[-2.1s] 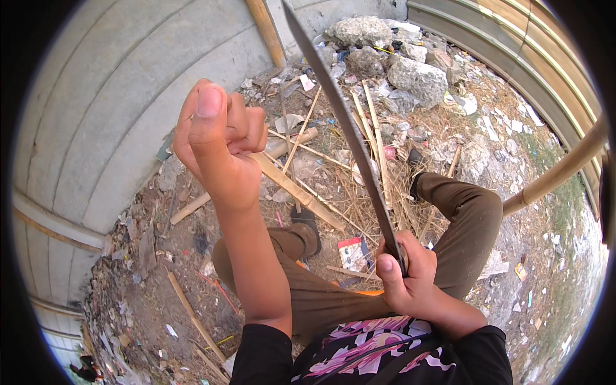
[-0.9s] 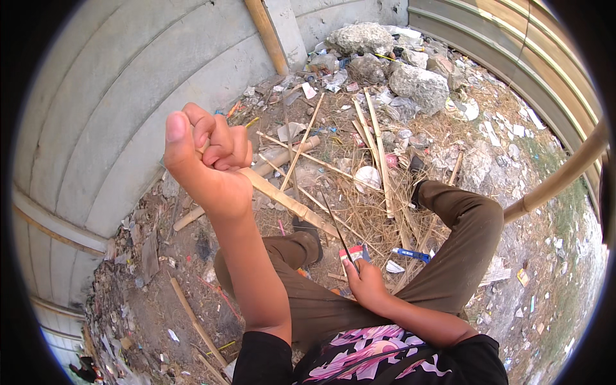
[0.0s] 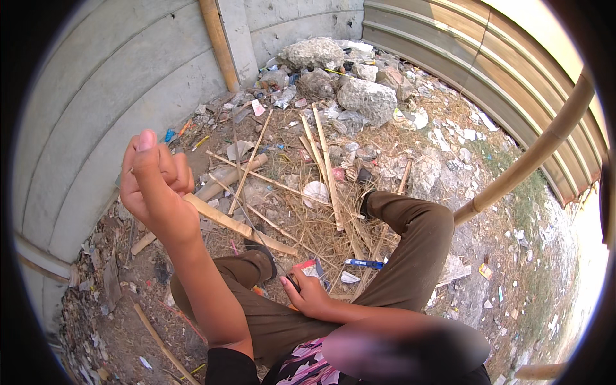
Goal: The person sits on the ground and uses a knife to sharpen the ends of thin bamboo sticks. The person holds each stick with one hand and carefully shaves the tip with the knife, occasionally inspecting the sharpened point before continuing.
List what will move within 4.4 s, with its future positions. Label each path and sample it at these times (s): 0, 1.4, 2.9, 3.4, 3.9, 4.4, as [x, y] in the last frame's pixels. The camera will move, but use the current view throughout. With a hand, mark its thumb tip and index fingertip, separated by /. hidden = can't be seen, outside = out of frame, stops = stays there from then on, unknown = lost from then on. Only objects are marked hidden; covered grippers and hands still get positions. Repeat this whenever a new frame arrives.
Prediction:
long dark machete: [264, 245] [319, 185] [327, 220] [306, 246] [478, 168] [304, 210]
flat split bamboo stick: [221, 218] [238, 224] hidden hidden [251, 233] [254, 230]
left hand: [140, 133]/[152, 178] [131, 149]/[170, 163] [236, 102]/[264, 114] [215, 110]/[247, 122] [189, 104]/[220, 115] [193, 102]/[228, 118]
right hand: [282, 279]/[291, 283] [324, 268]/[320, 275] [365, 235]/[359, 265] [312, 272]/[317, 285] [394, 265]/[375, 261] [339, 234]/[336, 264]

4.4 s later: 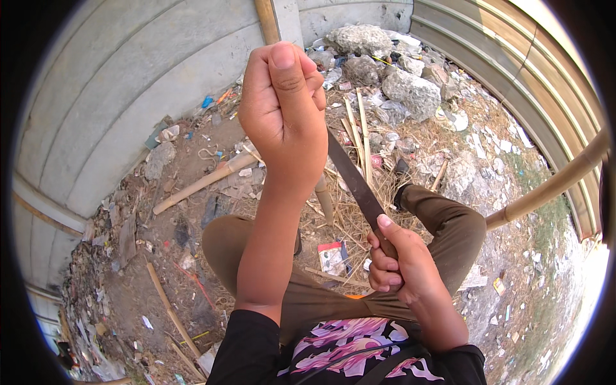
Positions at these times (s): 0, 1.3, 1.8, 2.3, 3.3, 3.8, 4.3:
long dark machete: [356, 185] [332, 219] [517, 205] [339, 203] [338, 180] [333, 224] [330, 228]
flat split bamboo stick: [321, 191] [311, 189] [303, 199] [300, 166] [291, 164] [286, 160] [268, 159]
left hand: [281, 47]/[310, 73] [265, 47]/[291, 71] [257, 48]/[284, 70] [248, 44]/[273, 60] [230, 45]/[259, 63] [205, 50]/[237, 70] [179, 67]/[203, 80]
right hand: [388, 215]/[379, 245] [333, 246]/[341, 258] [436, 293]/[411, 278] [362, 222]/[361, 242] [364, 212]/[360, 235] [336, 237]/[344, 251] [325, 244]/[332, 250]

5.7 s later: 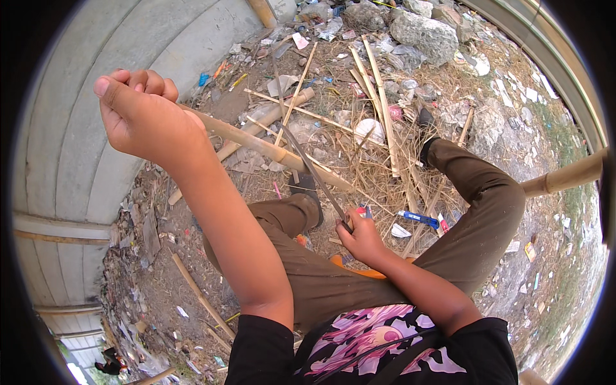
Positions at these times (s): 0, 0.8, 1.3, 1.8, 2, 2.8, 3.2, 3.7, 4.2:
long dark machete: [318, 179] [362, 210] [362, 208] [357, 201] [343, 199] [342, 176] [326, 156] [311, 153] [324, 135]
flat split bamboo stick: [252, 142] [257, 147] [258, 148] [250, 139] [254, 148] [279, 134] [291, 145] [309, 148] [306, 147]
left hand: [105, 79]/[133, 77] [107, 79]/[134, 79] [107, 82]/[133, 80] [101, 81]/[141, 63] [96, 84]/[125, 92] [109, 28]/[145, 73] [105, 30]/[153, 91] [100, 33]/[161, 79] [95, 47]/[157, 83]
right hand: [339, 224]/[349, 231] [357, 236]/[363, 241] [353, 230]/[356, 238] [353, 222]/[355, 229] [345, 219]/[354, 224] [340, 211]/[347, 227] [348, 209]/[345, 234] [340, 213]/[335, 229] [349, 222]/[342, 238]

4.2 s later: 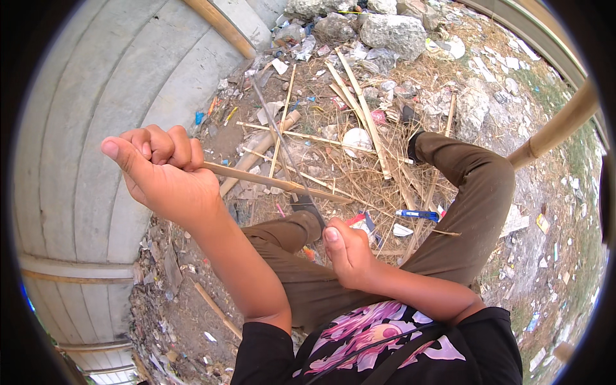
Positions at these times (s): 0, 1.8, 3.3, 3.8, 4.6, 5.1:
long dark machete: [290, 159] [352, 112] [355, 154] [345, 128] [310, 174] [305, 171]
flat split bamboo stick: [252, 177] [225, 186] [219, 219] [222, 233] stops
left hand: [101, 141]/[147, 154] [110, 139]/[159, 141] [131, 164]/[170, 168] [123, 165]/[169, 164] stops
right hand: [322, 229]/[326, 244] [363, 224]/[352, 246] [360, 239]/[357, 260] [369, 220]/[355, 244] [346, 221]/[356, 246] [350, 218]/[359, 239]

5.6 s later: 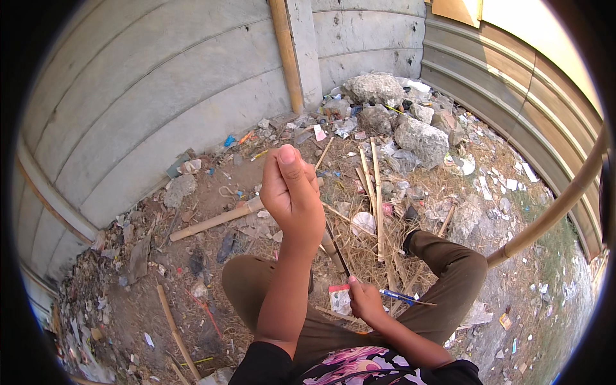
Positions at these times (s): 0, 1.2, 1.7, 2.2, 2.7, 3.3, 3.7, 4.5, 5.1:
long dark machete: [338, 250] [335, 243] [344, 273] [346, 251] [348, 199] [335, 254] [353, 293] [352, 287] [360, 237]
flat split bamboo stick: [327, 243] [307, 220] [305, 218] [304, 217] [302, 221] [290, 219] [294, 215] stops
left hand: [279, 149]/[299, 173] [242, 134]/[264, 152] [246, 129]/[266, 149] [245, 129]/[266, 147] [239, 132]/[260, 151] [222, 138]/[243, 153] [242, 129]/[252, 130] [236, 130]/[253, 136] [231, 130]/[248, 139]
right hand: [352, 277]/[352, 300] [353, 270]/[356, 294] [349, 283]/[352, 300] [349, 280]/[349, 292] [354, 259]/[366, 273] [346, 289]/[356, 298] [351, 303]/[354, 308] [344, 304]/[349, 309] [347, 275]/[352, 282]

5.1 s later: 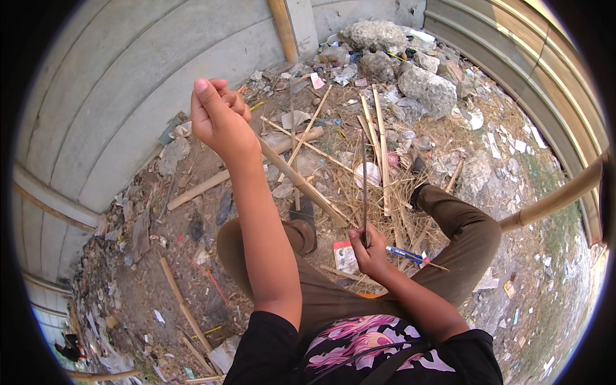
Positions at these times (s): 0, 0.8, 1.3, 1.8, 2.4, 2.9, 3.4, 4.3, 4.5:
long dark machete: [365, 191] [355, 238] [348, 218] [400, 135] [448, 121] [374, 163] [373, 194] [343, 225] [365, 182]
flat split bamboo stick: [287, 170] [285, 172] [289, 170] [289, 172] [298, 178] [332, 201] [341, 193] [326, 189] [322, 188]
left hand: [199, 78]/[223, 86] [198, 81]/[219, 94] [198, 80]/[222, 92] [199, 83]/[223, 98] [207, 102]/[243, 121] [246, 105]/[284, 127] [262, 92]/[297, 119] [287, 78]/[310, 111] [257, 78]/[290, 108]
right hand: [352, 233]/[358, 241] [352, 257]/[354, 267] [352, 249]/[357, 257] [375, 207]/[380, 223] [400, 211]/[404, 232] [372, 241]/[377, 254] [369, 253]/[373, 266] [341, 262]/[350, 267] [368, 241]/[378, 257]

